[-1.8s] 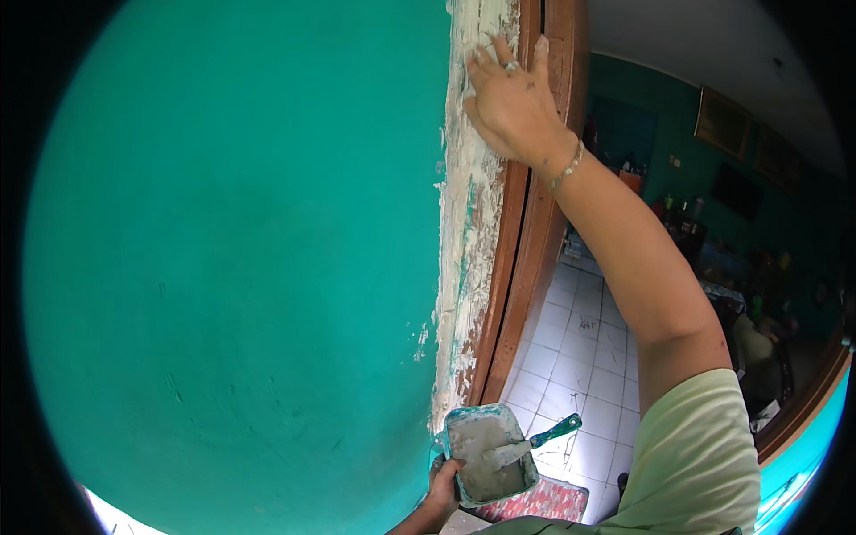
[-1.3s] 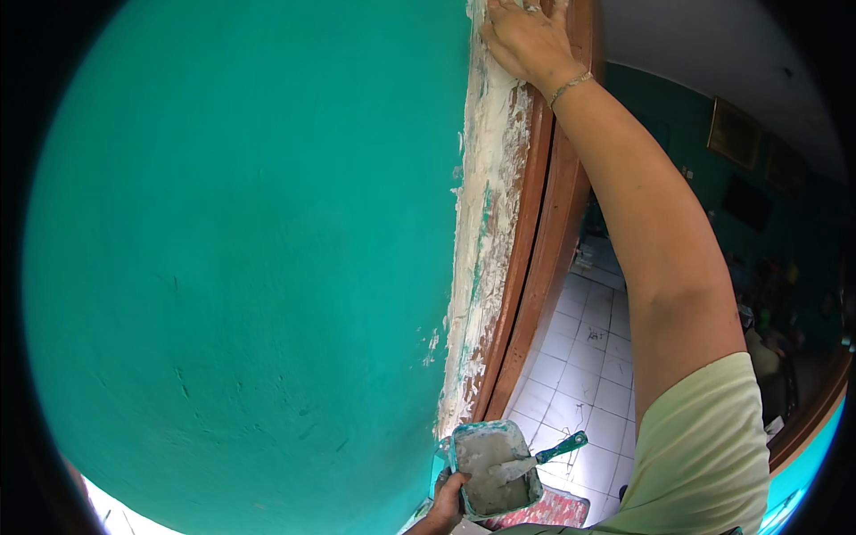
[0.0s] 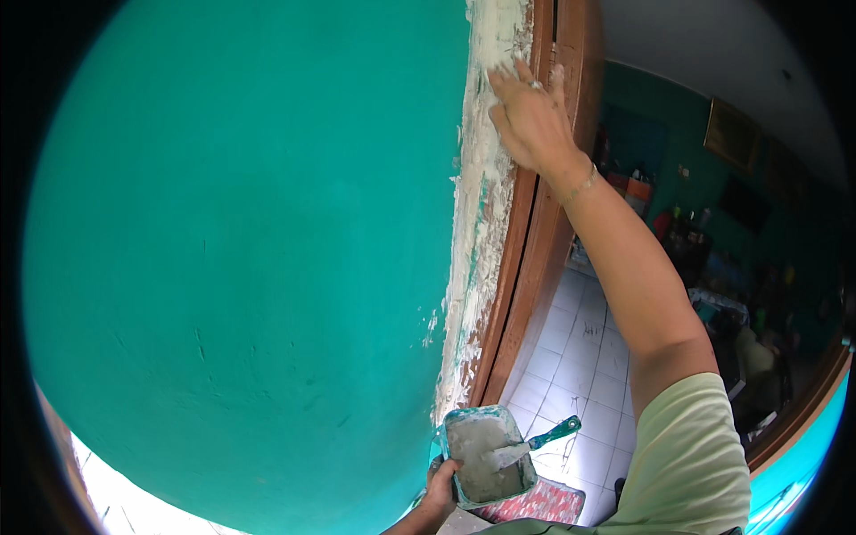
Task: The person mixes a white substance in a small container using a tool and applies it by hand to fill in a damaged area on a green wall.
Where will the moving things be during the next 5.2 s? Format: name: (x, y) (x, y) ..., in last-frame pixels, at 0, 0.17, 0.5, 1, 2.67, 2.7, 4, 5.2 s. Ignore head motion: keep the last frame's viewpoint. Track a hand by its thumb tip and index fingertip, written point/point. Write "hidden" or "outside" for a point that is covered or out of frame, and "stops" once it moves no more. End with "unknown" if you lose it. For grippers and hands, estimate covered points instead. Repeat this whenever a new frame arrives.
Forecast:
square teal container of plaster: (488, 456) (487, 463) (478, 472) (464, 489) (485, 476) (486, 475) (490, 429) (495, 418)
putty knife with teal handle: (534, 443) (533, 452) (521, 463) (510, 483) (559, 456) (558, 455) (552, 401) (551, 396)
left hand: (457, 464)/(463, 451) (457, 470)/(462, 457) (447, 479)/(455, 462) (432, 499)/(441, 479) (455, 487)/(455, 463) (456, 485)/(456, 461) (462, 442)/(461, 424) (467, 432)/(467, 415)
right hand: (495, 111)/(495, 80) (490, 112)/(494, 74) (466, 216)/(476, 164) (473, 218)/(473, 169) (486, 465)/(484, 459) (485, 463)/(483, 457) (480, 424)/(483, 424) (488, 411)/(482, 406)

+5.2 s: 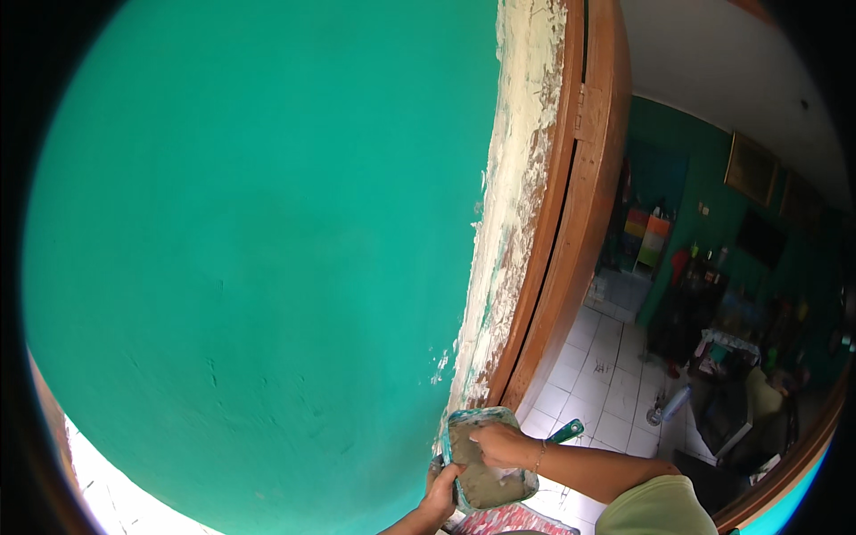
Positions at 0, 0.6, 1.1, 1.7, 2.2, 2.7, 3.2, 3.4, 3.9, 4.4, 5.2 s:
putty knife with teal handle: (548, 441) (547, 441) (545, 441) (547, 442) (548, 442) (546, 446) (544, 449) (547, 447) (537, 449) (531, 456) (547, 446)
right hand: (485, 450)/(479, 445) (492, 459)/(476, 449) (495, 462)/(490, 457) (495, 461)/(493, 456) (492, 465)/(493, 465) (482, 469)/(483, 468) (481, 473)/(483, 470) (483, 466)/(477, 459) (509, 496)/(515, 489) (489, 495)/(487, 491) (465, 459)/(471, 452)

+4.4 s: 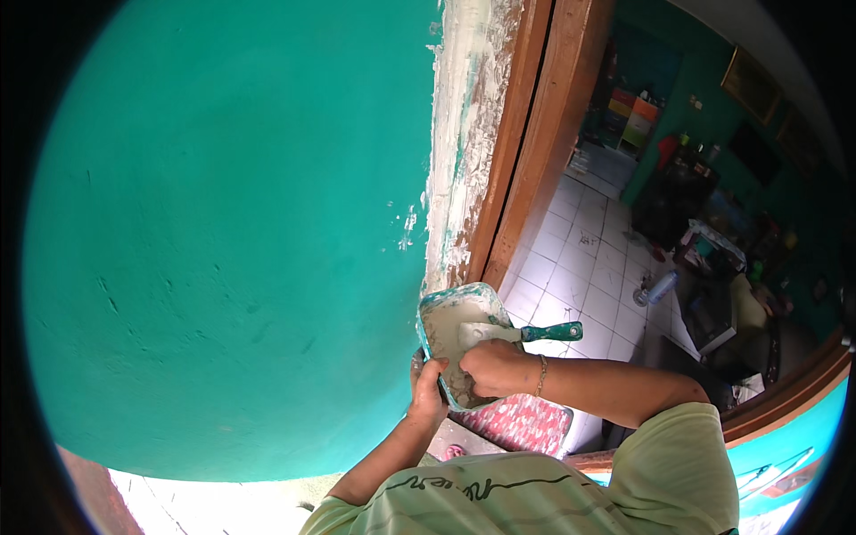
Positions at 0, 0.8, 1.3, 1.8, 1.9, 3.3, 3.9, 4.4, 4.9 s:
putty knife with teal handle: (524, 333) (542, 322) (535, 312) (528, 306) (527, 308) (532, 302) (522, 312) stops
right hand: (482, 382)/(479, 376) (453, 339)/(459, 330) (456, 338)/(455, 324) (462, 332)/(464, 328) (460, 334)/(462, 330) (460, 330)/(463, 322) (469, 354)/(465, 346) (472, 358)/(468, 353) (473, 353)/(476, 352)

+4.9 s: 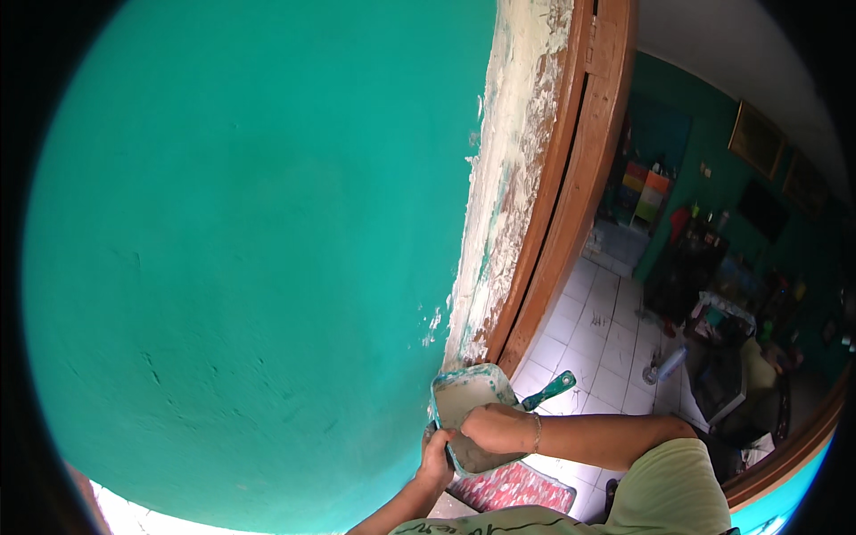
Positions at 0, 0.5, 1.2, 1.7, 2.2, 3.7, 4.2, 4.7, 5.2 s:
putty knife with teal handle: (528, 403) (556, 389) (534, 410) (532, 409) (530, 415) (520, 417) (520, 420) (517, 422) (510, 426)
right hand: (481, 439)/(484, 438) (504, 425)/(504, 425) (533, 49)/(537, 54) (521, 44)/(517, 37) (505, 90)/(518, 43) (496, 191)/(500, 146) (530, 101)/(532, 51) (499, 170)/(507, 119) (485, 284)/(491, 246)

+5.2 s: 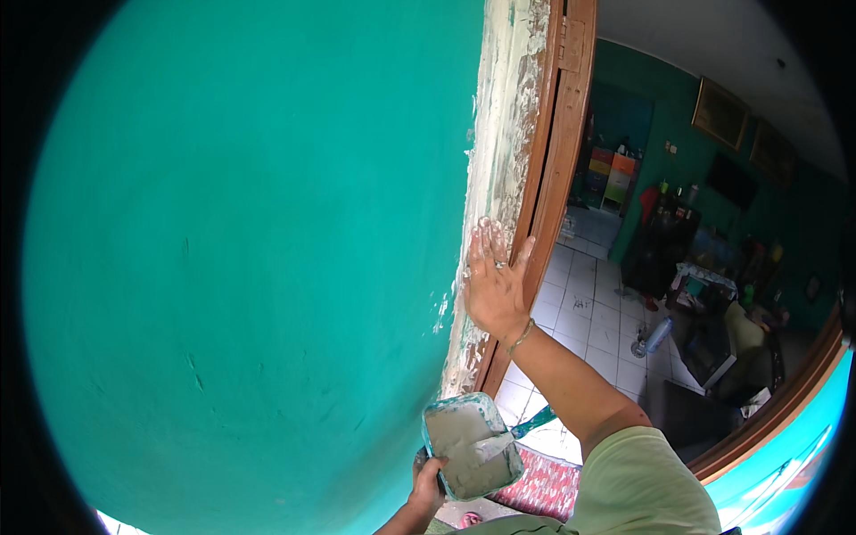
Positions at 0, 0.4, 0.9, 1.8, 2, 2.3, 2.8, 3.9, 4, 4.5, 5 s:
right hand: (473, 275)/(477, 232) (491, 265)/(491, 222) (464, 211)/(480, 169) (520, 93)/(513, 57) (504, 147)/(507, 108) (512, 212)/(501, 171) outside outside outside outside outside

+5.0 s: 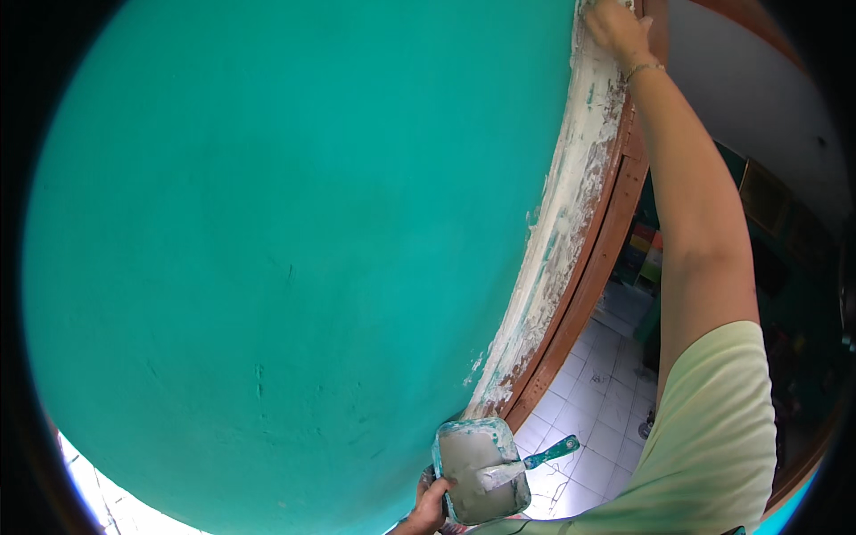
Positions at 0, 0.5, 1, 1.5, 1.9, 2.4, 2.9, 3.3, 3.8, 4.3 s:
right hand: (588, 12)/(596, 13) (622, 34)/(622, 32) outside (590, 68)/(595, 56) (561, 226)/(563, 200) outside (592, 24)/(598, 27) (553, 163)/(571, 125) (592, 158)/(592, 126) (578, 167)/(576, 132)

